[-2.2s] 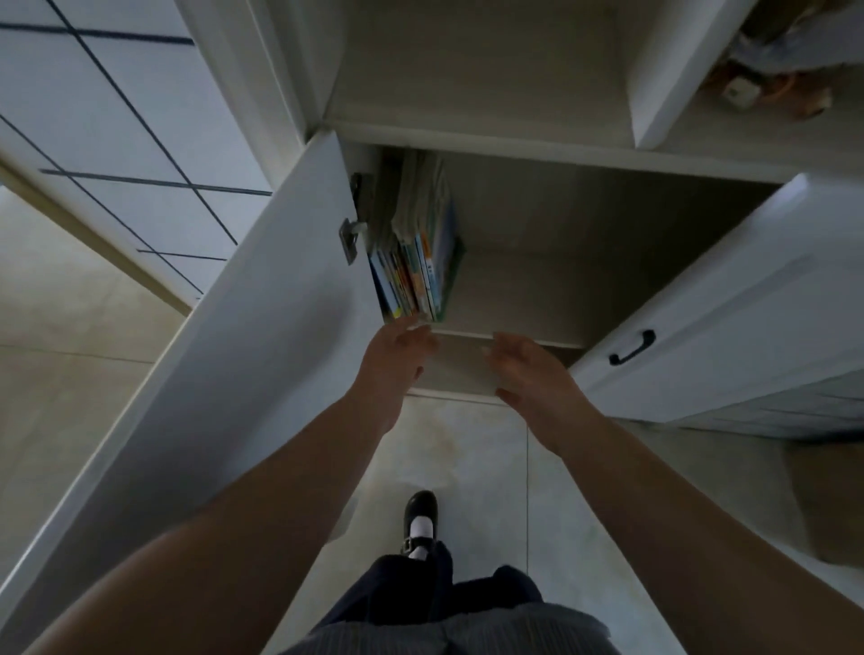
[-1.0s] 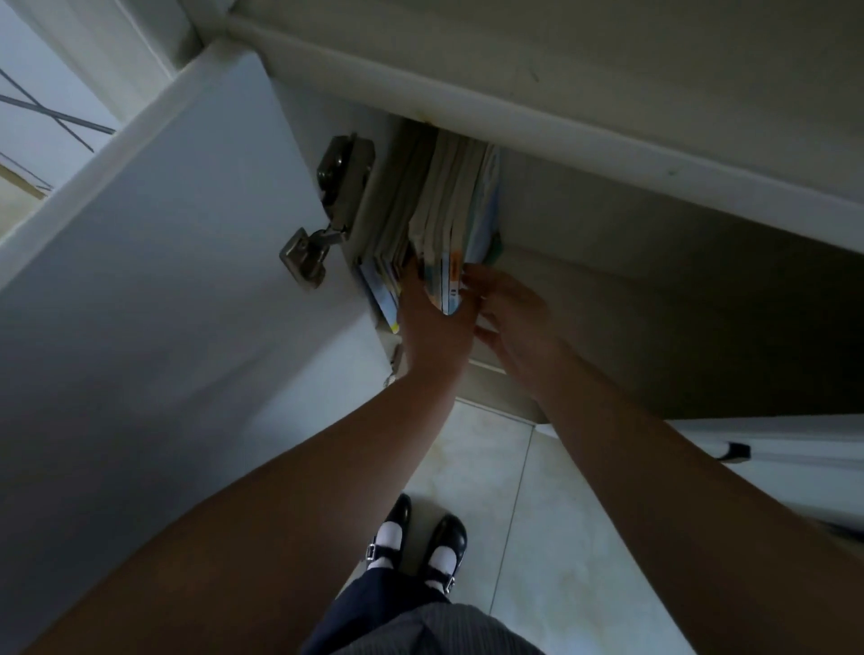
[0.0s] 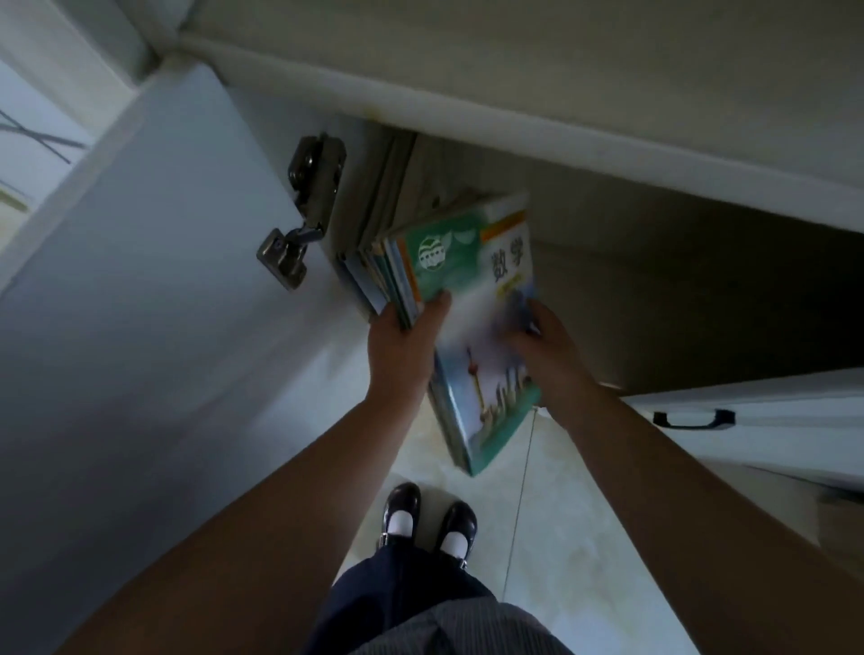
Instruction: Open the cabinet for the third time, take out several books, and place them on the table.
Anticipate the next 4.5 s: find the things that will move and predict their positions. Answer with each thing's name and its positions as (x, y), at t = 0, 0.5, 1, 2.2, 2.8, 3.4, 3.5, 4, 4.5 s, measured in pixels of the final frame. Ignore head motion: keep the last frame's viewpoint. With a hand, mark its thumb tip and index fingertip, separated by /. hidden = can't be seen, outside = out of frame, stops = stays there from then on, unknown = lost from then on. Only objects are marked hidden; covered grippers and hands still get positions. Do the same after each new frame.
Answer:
stack of books with green math textbook cover: (470, 324) (479, 599) outside hidden hidden hidden hidden hidden hidden
left hand: (448, 295)/(441, 292) (416, 437)/(444, 461) (450, 541)/(475, 560) unknown
right hand: (492, 320)/(505, 296) (559, 529)/(528, 492) outside/(550, 654) unknown

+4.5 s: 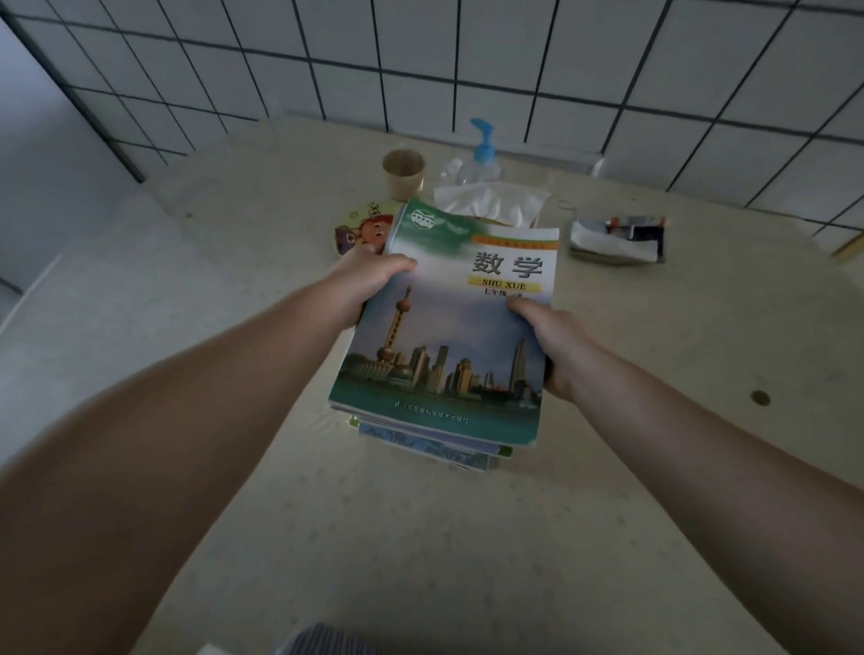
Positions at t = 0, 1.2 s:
left hand: (416, 263)/(413, 259) (400, 324)/(400, 318)
right hand: (503, 301)/(498, 310) (494, 342)/(493, 344)

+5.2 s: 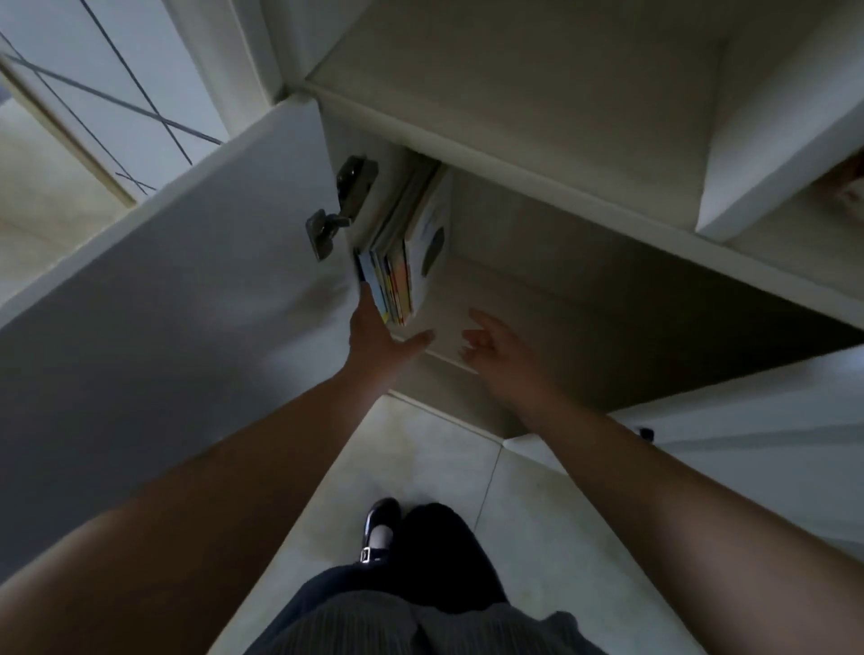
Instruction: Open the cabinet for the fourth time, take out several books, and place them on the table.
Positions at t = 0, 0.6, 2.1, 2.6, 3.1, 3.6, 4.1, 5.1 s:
stack of books with white storybook cover: (408, 243) (411, 234) (482, 458) (433, 543) outside outside outside hidden
left hand: (444, 328)/(370, 276) (426, 293)/(370, 266) (449, 424)/(430, 386) (350, 512)/(351, 493) outside outside unknown
right hand: (460, 346)/(467, 308) (438, 279)/(436, 252) (525, 422)/(509, 401) (484, 515)/(473, 493) outside outside unknown

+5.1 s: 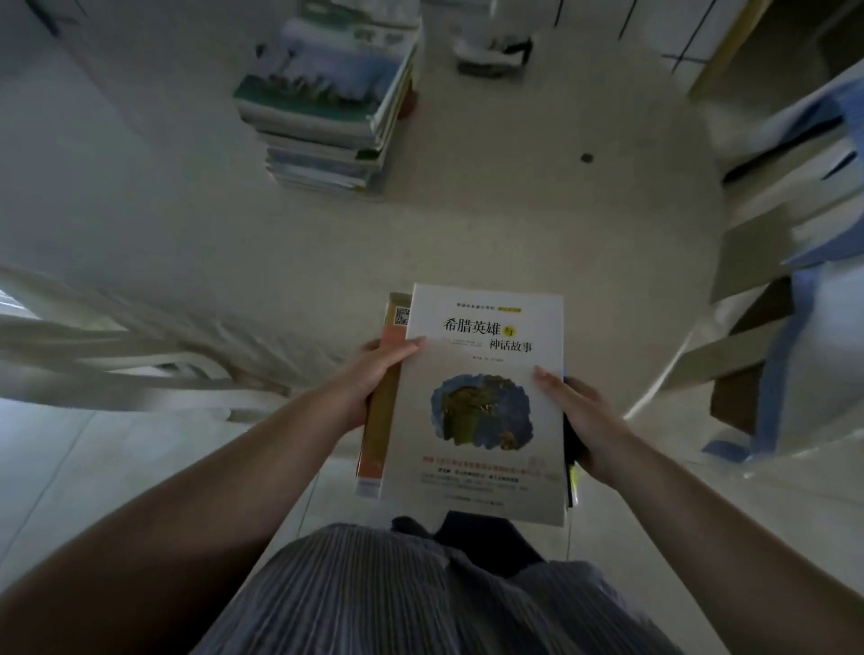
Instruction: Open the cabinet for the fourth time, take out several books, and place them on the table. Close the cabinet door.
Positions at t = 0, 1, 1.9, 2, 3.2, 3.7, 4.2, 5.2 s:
stack of books with white storybook cover: (473, 405) (490, 156) (481, 155) (482, 153) (484, 128) (472, 153) stops
left hand: (425, 340)/(426, 347) (462, 92)/(453, 114) (442, 128)/(422, 134) (444, 132)/(434, 141) (463, 132)/(433, 99) (446, 118)/(407, 115) (291, 76)/(274, 52) (16, 68)/outside
right hand: (532, 367)/(522, 379) (524, 129)/(519, 160) (497, 153)/(516, 162) (495, 160)/(516, 154) (515, 149)/(543, 140) (536, 139)/(560, 121) (464, 130)/(516, 93) (218, 82)/(310, 13)

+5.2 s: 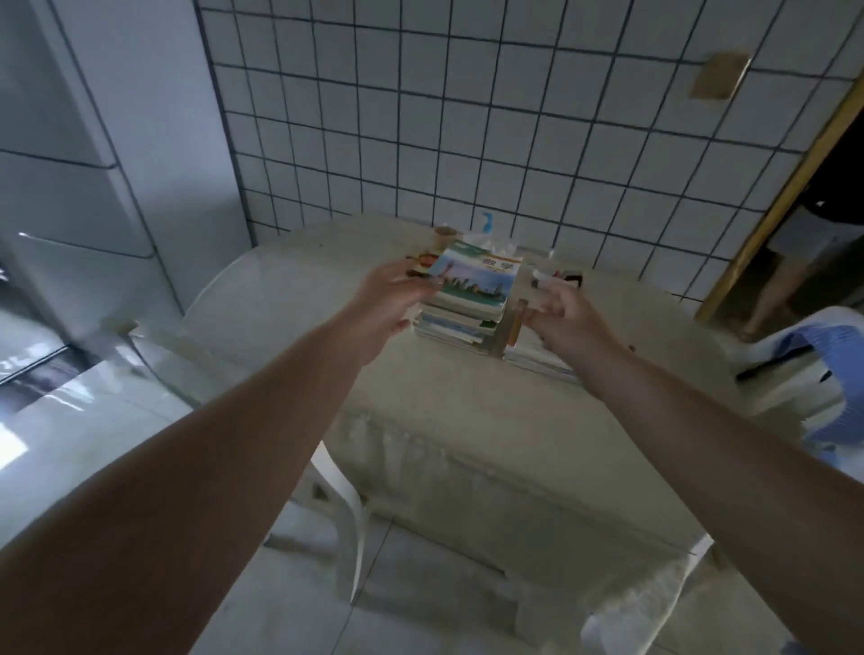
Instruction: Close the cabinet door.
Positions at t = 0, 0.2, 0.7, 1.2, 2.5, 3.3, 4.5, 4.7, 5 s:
left hand: (436, 286)/(431, 271) (376, 342)/(351, 325) outside unknown
right hand: (513, 300)/(537, 279) (441, 347)/(463, 324) outside/(234, 603) unknown

